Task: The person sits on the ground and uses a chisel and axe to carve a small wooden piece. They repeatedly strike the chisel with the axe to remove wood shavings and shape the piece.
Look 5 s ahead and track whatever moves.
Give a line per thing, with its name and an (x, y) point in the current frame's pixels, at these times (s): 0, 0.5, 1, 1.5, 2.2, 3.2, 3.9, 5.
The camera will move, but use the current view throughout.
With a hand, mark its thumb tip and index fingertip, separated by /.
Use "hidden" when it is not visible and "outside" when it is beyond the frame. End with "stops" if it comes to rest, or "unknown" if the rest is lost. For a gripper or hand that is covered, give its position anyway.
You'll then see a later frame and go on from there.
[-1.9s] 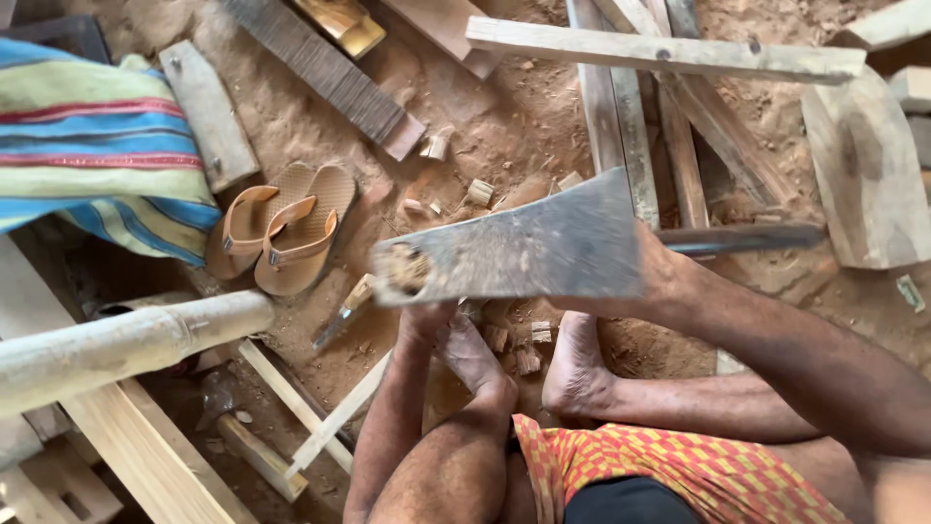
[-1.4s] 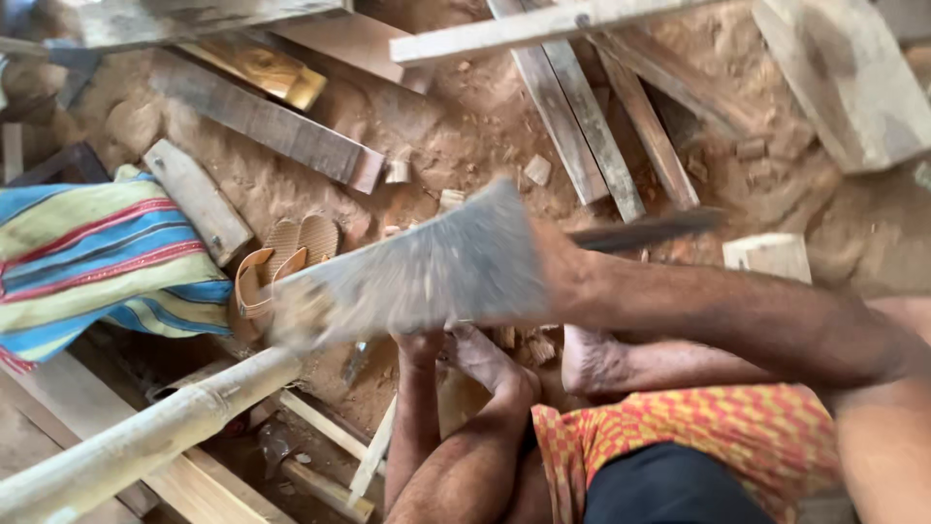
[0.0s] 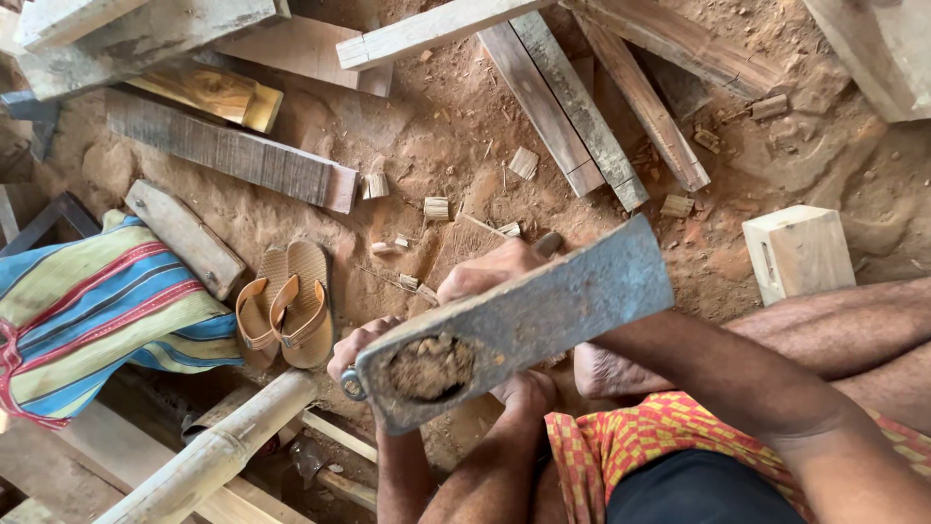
axe (adze) with dark handle: (524, 320) (551, 315) (533, 297) (497, 346) (684, 189) (755, 252) (753, 191) (770, 207)
chisel with orange neck: (354, 383) (368, 370) (354, 381) (394, 341) (447, 287) (392, 318) (415, 393) (345, 295)
left hand: (381, 350)/(381, 356) (402, 322)/(403, 337) (435, 308)/(429, 323) (445, 302)/(440, 308) (441, 257)/(441, 270) (412, 288)/(395, 270) (451, 362)/(434, 356) (372, 305)/(379, 268)
right hand: (458, 330)/(445, 309) (483, 326)/(468, 300) (461, 327)/(455, 298) (478, 332)/(476, 307) (564, 235)/(559, 220) (644, 250)/(658, 220) (641, 207)/(654, 182) (654, 212)/(676, 187)

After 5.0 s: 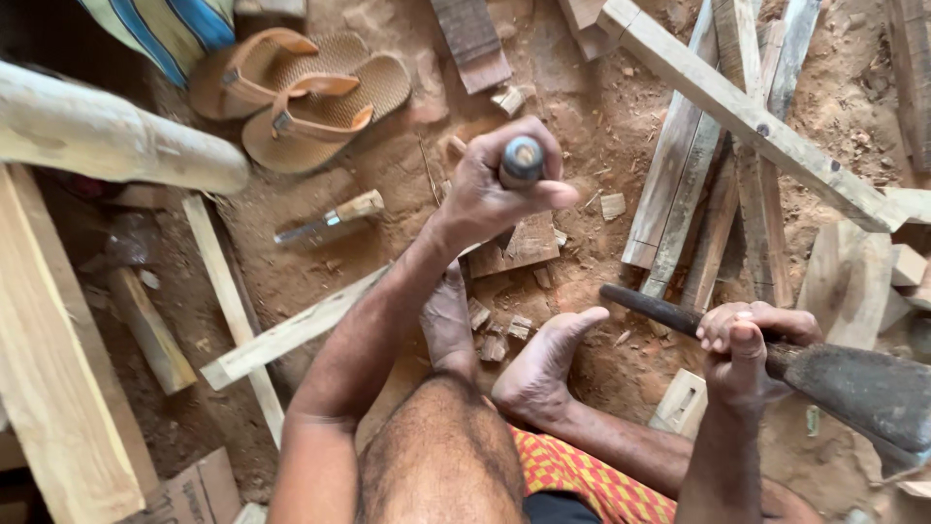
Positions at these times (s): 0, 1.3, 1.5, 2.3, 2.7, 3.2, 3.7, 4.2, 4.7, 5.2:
axe (adze) with dark handle: (822, 378) (791, 331) (800, 308) (793, 352) (837, 372) (749, 289) (786, 334) (831, 356) (778, 209) (794, 350)
chisel with orange neck: (521, 163) (551, 180) (563, 203) (570, 170) (575, 199) (582, 227) (545, 165) (570, 191) (576, 202) (528, 191)
left hand: (563, 196)/(557, 175) (594, 210)/(563, 212) (591, 217)/(562, 216) (613, 181)/(584, 188) (618, 214)/(593, 215) (613, 246)/(588, 243) (592, 159)/(560, 176) (609, 207)/(576, 207) (602, 216)/(584, 218) (539, 175)/(527, 186)
right hand: (745, 326)/(755, 323) (703, 293)/(721, 283) (722, 280)/(739, 269) (700, 307)/(725, 298) (747, 318)/(762, 315) (793, 261)/(775, 265) (704, 301)/(728, 293) (739, 309)/(757, 308) (686, 239)/(706, 233) (705, 298)/(728, 297)

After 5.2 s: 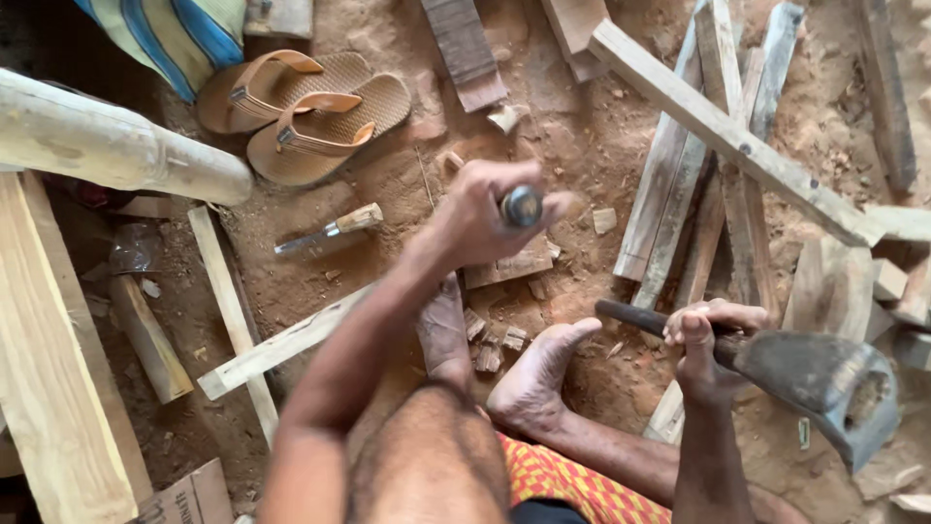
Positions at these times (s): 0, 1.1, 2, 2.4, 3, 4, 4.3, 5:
axe (adze) with dark handle: (774, 361) (762, 382) (783, 399) (762, 419) (734, 420) (532, 301) (588, 341) (562, 349)
chisel with orange neck: (521, 207) (353, 275) (508, 242) (504, 265) (493, 285) hidden hidden hidden
left hand: (531, 191)/(520, 202) (370, 273)/(371, 257) (568, 266)/(534, 256) (560, 281)/(527, 274) (549, 290)/(518, 290) (503, 264)/(483, 259) (511, 256)/(489, 253) (514, 274)/(485, 278)
right hand: (690, 311)/(712, 310) (686, 327)/(709, 324) (706, 340)/(723, 343) (685, 353)/(704, 351) (652, 336)/(678, 332) (549, 315)/(555, 315) (568, 323)/(574, 316) (554, 330)/(565, 310)

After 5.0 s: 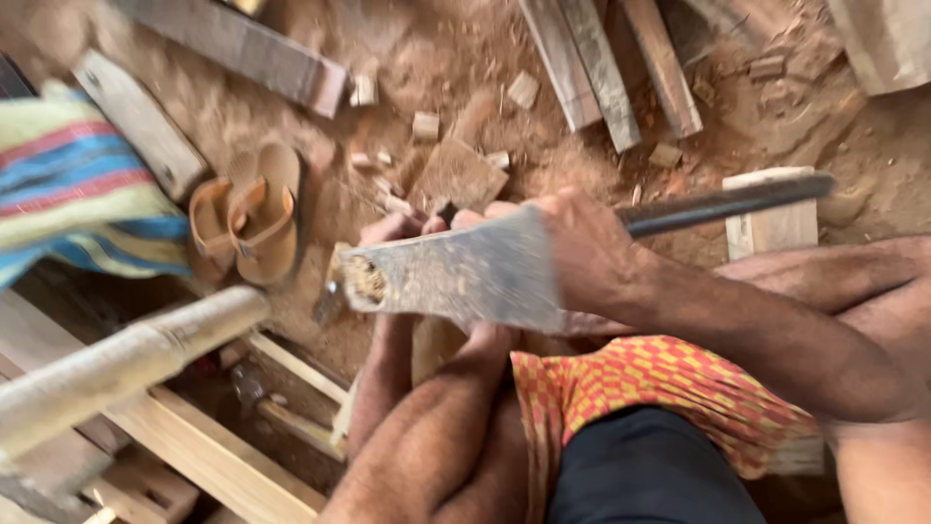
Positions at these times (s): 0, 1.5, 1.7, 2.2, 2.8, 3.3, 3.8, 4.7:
axe (adze) with dark handle: (502, 265) (507, 295) (514, 323) (643, 166) (876, 159) (680, 149) (709, 149) (824, 123)
chisel with orange neck: hidden (383, 242) (384, 256) (380, 212) (385, 243) (387, 224) (508, 141) (636, 184)
pale wooden batten with cut tenon: (345, 415) (345, 415) (345, 415) (345, 415) (345, 415) (345, 415) (345, 415) (388, 272)
left hand: (440, 222)/(427, 241) (432, 209)/(424, 229) (437, 220)/(429, 239) (395, 184)/(389, 188) (460, 202)/(459, 207) (450, 184)/(450, 187) (597, 227)/(602, 222) (410, 299)/(387, 276)
right hand: (481, 254)/(479, 229) (467, 264)/(473, 238) (460, 273)/(460, 239) (654, 191)/(656, 163) (721, 194)/(731, 170) (673, 166)/(677, 144) (545, 152)/(532, 139) (620, 201)/(605, 195)

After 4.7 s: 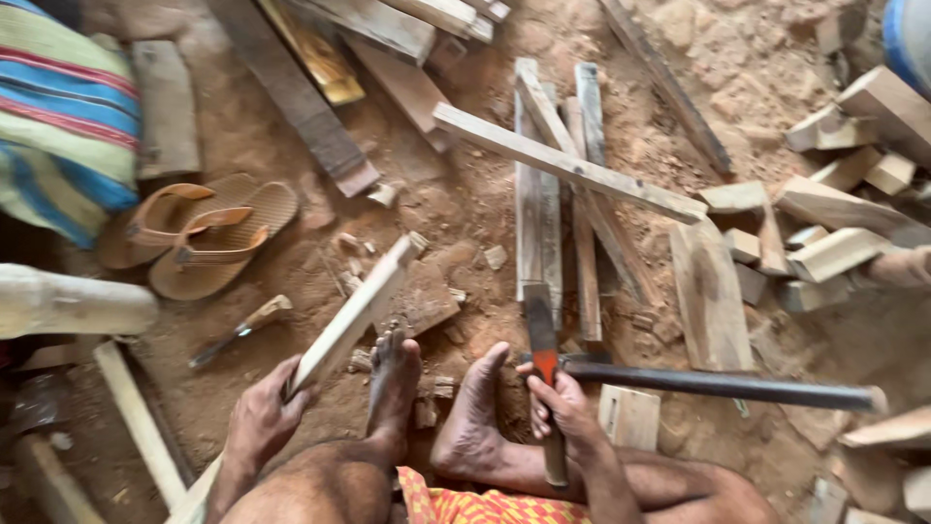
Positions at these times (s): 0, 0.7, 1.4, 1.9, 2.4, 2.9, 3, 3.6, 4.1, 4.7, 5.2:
axe (adze) with dark handle: (684, 381) (684, 381) (684, 381) (684, 381) (684, 381) (684, 381) (684, 381) (684, 381) (684, 381) (684, 381) (576, 388)
chisel with orange neck: (545, 371) (550, 393) (556, 381) (564, 386) (571, 363) (564, 361) (563, 359) (561, 366) (544, 369) (459, 299) (447, 258)
pale wooden batten with cut tenon: (327, 349) (509, 210) (683, 65) stops
wooden batten with dark knots: (567, 164) (567, 164) (567, 164) (569, 161) (537, 193) (286, 370) (287, 381) (276, 399) (278, 402) (236, 416) (236, 416)
left hand: (314, 388)/(303, 356) (512, 184)/(512, 177) (481, 316)/(491, 310) (545, 190)/(581, 147) (536, 191)/(548, 170) (283, 388)/(276, 360) (279, 397)/(274, 370) (267, 426)/(264, 397) (288, 411)/(288, 380) (493, 360)/(497, 361) (488, 271)/(470, 273)
right hand: (531, 379)/(520, 370) (536, 366)/(533, 362) (538, 375)/(535, 367) (544, 372)/(538, 366) (547, 358)/(539, 347) (545, 364)/(538, 355) (543, 362)/(536, 354) (542, 368)/(532, 359) (525, 373)/(516, 368) (468, 328)/(475, 323) (561, 389)/(572, 352)

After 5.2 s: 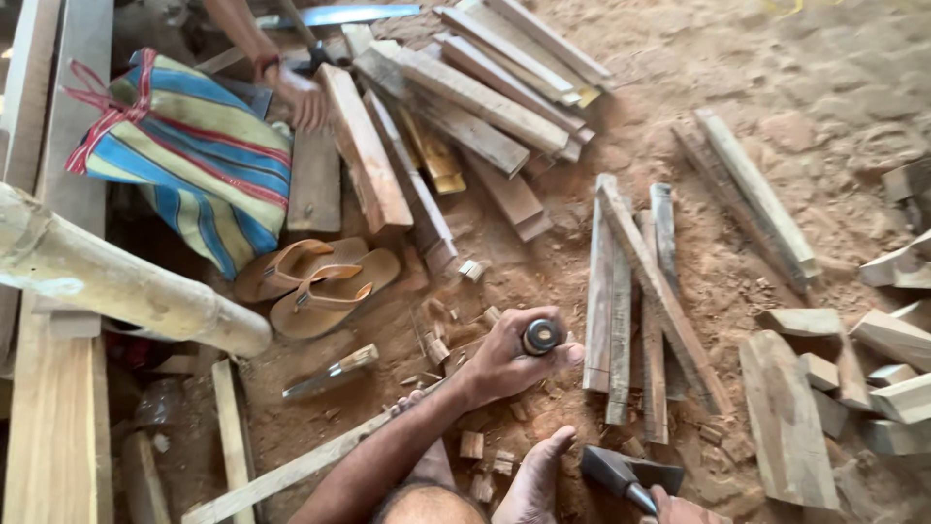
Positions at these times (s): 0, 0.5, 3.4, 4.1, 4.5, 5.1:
axe (adze) with dark handle: (640, 495) outside (596, 365) (596, 383) (724, 398) (682, 430)
chisel with orange neck: (541, 336) (515, 323) hidden hidden (511, 364) (562, 371)
left hand: (578, 354)/(559, 353) (548, 329)/(535, 341) (553, 351)/(548, 349) (546, 375)/(542, 362) (550, 362)/(528, 371) (582, 382)/(568, 386)
right hand: (620, 497)/(634, 458) outside (587, 387)/(606, 394) (563, 392)/(569, 390) (602, 371)/(603, 372) (591, 404)/(593, 382)

